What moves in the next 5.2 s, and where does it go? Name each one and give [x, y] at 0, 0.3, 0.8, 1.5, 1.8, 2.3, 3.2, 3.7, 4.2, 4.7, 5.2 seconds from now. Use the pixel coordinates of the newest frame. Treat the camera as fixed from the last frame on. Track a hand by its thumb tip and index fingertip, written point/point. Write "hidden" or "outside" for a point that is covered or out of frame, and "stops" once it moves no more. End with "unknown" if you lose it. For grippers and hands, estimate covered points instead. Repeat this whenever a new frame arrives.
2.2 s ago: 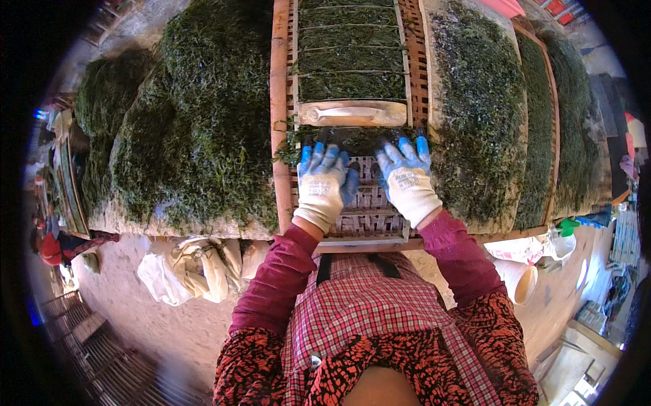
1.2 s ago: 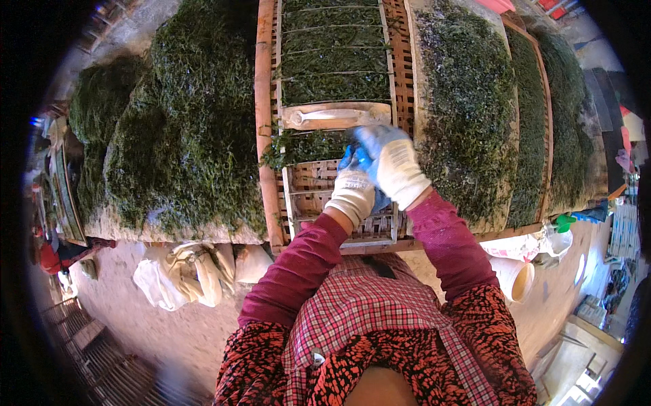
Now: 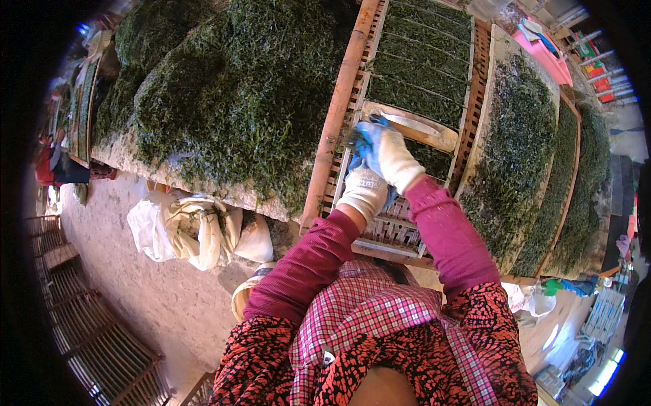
wooden press board with white handle: [409, 126] [409, 126] [409, 126] [402, 152] stops
bunch of green seaweed strands: hidden hidden hidden hidden hidden hidden [228, 48] [191, 70] [207, 70] [130, 45] [189, 69]
left hand: [387, 184]/[383, 170] [391, 179]/[383, 162] [374, 164]/[366, 155] [309, 180]/[305, 176] [255, 188]/[251, 185] [192, 185]/[191, 190] [175, 102]/[180, 88] [157, 69]/[190, 48] [158, 84]/[176, 83] [108, 34]/[124, 21] [187, 70]/[206, 60]
right hand: [367, 144]/[359, 135] [402, 155]/[400, 138] [417, 137]/[426, 123] [352, 153]/[351, 141] [285, 184]/[282, 153] [309, 110]/[333, 84] [265, 25]/[257, 10] [204, 58]/[208, 47] [242, 63]/[242, 55] [259, 126]/[259, 111] [204, 51]/[204, 28]

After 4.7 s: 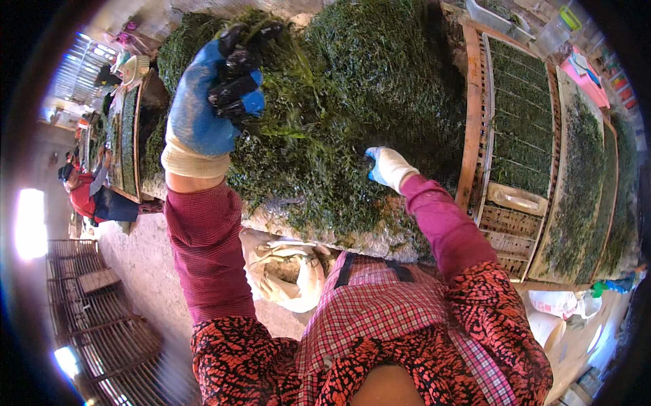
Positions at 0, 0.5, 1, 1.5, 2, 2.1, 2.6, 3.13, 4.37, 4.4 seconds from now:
bunch of green seaweed strands: [277, 71] [341, 118] [357, 135] [326, 72] [404, 230] [425, 243] [416, 236] [519, 239] [517, 223] [517, 222]
left hand: [227, 42]/[256, 29] [335, 118]/[355, 108] [338, 121]/[359, 114] [275, 63]/[329, 57] [374, 234]/[391, 229] [376, 242]/[392, 242] [371, 249]/[391, 240] [470, 239]/[487, 229] [478, 239]/[480, 220] [477, 238]/[478, 220]
right hand: [372, 171]/[368, 155] [364, 99]/[358, 70] [396, 165]/[398, 148] [390, 183]/[391, 163] [404, 153]/[398, 128] [396, 170]/[380, 147] [430, 245]/[413, 242] [537, 234]/[539, 228] [552, 222]/[556, 216] [552, 223]/[553, 218]

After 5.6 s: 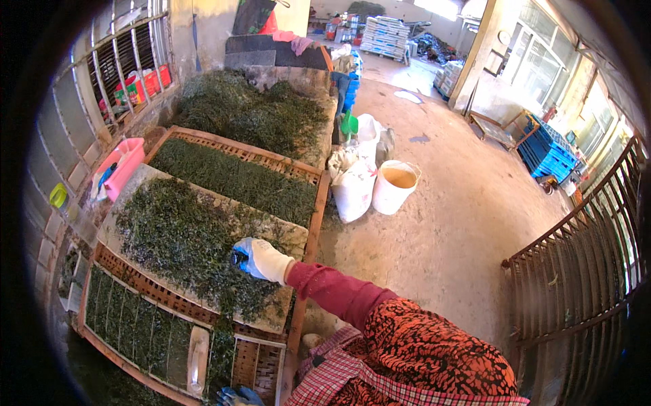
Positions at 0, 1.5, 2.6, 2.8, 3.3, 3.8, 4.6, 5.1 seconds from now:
bunch of green seaweed strands: [221, 360] [213, 393] [216, 370] [219, 370] [221, 369] [216, 376] [220, 353] [217, 376]
small tuft of chopped seaweed: [232, 260] [203, 377] hidden hidden hidden hidden hidden hidden
left hand: [241, 387]/[225, 386] outside [242, 381]/[231, 383] [243, 389]/[233, 392] [263, 336]/[240, 337] [254, 359]/[237, 361] [249, 368]/[241, 366] [251, 367]/[241, 366]
right hand: [242, 260]/[238, 253] [207, 375]/[198, 373] [250, 360]/[236, 361] [245, 342]/[236, 344] [227, 321]/[217, 318] [226, 351]/[216, 349] [221, 397]/[223, 395] [220, 361]/[209, 358]

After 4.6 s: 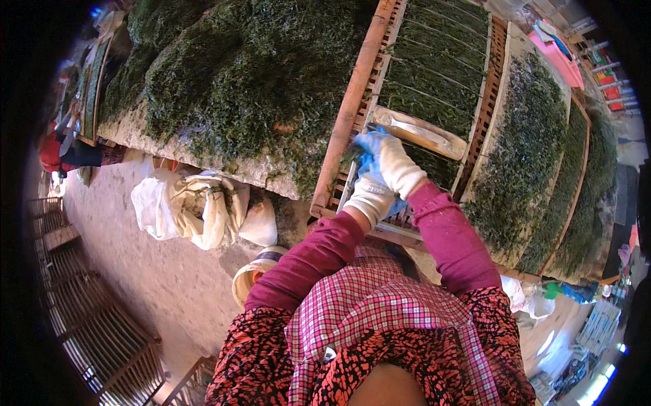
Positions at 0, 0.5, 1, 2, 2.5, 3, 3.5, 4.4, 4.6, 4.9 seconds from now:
wooden press board with white handle: [419, 133] [419, 133] [413, 137] [411, 162] stops
bunch of green seaweed strands: [423, 162] [401, 155] [419, 135] stops
bunch of green seaweed strands: hidden hidden hidden hidden hidden [248, 95] [239, 9] [207, 33] [209, 38] [176, 49]
left hand: [394, 186]/[390, 174] [407, 197]/[405, 182] [370, 180]/[363, 159] [237, 176]/[225, 160] [205, 183]/[198, 171] [200, 171]/[195, 162] [201, 108]/[200, 96] [164, 68]/[190, 54] [170, 66]/[188, 58] [156, 44]/[174, 39]
right hand: [359, 146]/[357, 146] [419, 164]/[421, 149] [421, 142]/[427, 139] [267, 151]/[253, 128] [239, 79]/[244, 57] [254, 102]/[266, 77] [243, 5]/[254, 1] [214, 31]/[220, 9] [233, 31]/[239, 15] [271, 117]/[288, 88]

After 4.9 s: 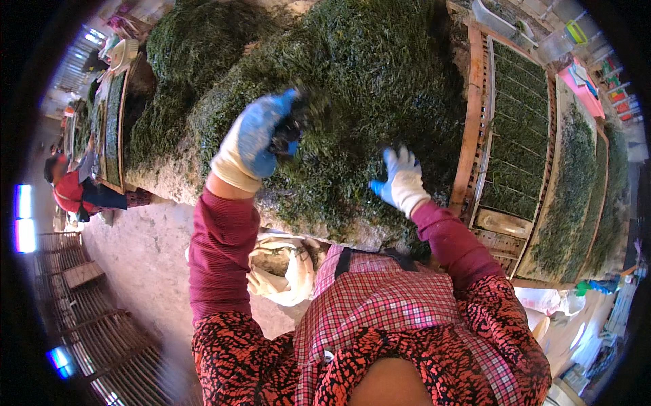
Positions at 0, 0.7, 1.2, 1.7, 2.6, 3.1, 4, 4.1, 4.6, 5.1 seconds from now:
bunch of green seaweed strands: [308, 110] [363, 87] [355, 73] [352, 82] [417, 253] [496, 262] [486, 239] [484, 238] [482, 235] [469, 231]
left hand: [277, 95]/[296, 91] [317, 76]/[336, 73] [349, 101]/[365, 76] [335, 68]/[358, 71] [406, 247]/[410, 250] [475, 273]/[487, 263] [468, 258]/[468, 236] [467, 259]/[468, 237] [460, 254]/[460, 237] [449, 252]/[448, 236]
right hand: [379, 181]/[390, 149] [378, 93]/[357, 46] [419, 114]/[424, 99] [373, 152]/[371, 128] [426, 227]/[398, 205] [519, 261]/[512, 258] [508, 243]/[506, 244] [509, 245]/[510, 245] [536, 243]/[538, 236] [561, 221]/[572, 209]

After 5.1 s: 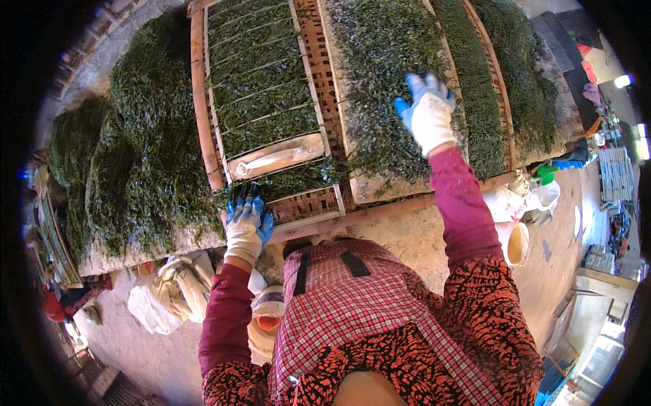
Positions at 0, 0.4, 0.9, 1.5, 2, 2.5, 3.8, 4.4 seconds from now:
small tuft of chopped seaweed: hidden [425, 88] [437, 74] [259, 180] hidden hidden hidden hidden
left hand: [267, 216]/[258, 200] [266, 215]/[257, 200] [270, 215]/[260, 196] [267, 226]/[255, 209] [268, 216]/[261, 202] [281, 214]/[275, 196] [333, 209]/[323, 192] [298, 210]/[285, 192]
right hand: [402, 102]/[411, 78] [421, 95]/[423, 79] [449, 78]/[446, 52] [268, 193]/[265, 176] [336, 182]/[325, 164] [298, 208]/[283, 194] [269, 198]/[261, 187] [245, 189]/[229, 171]

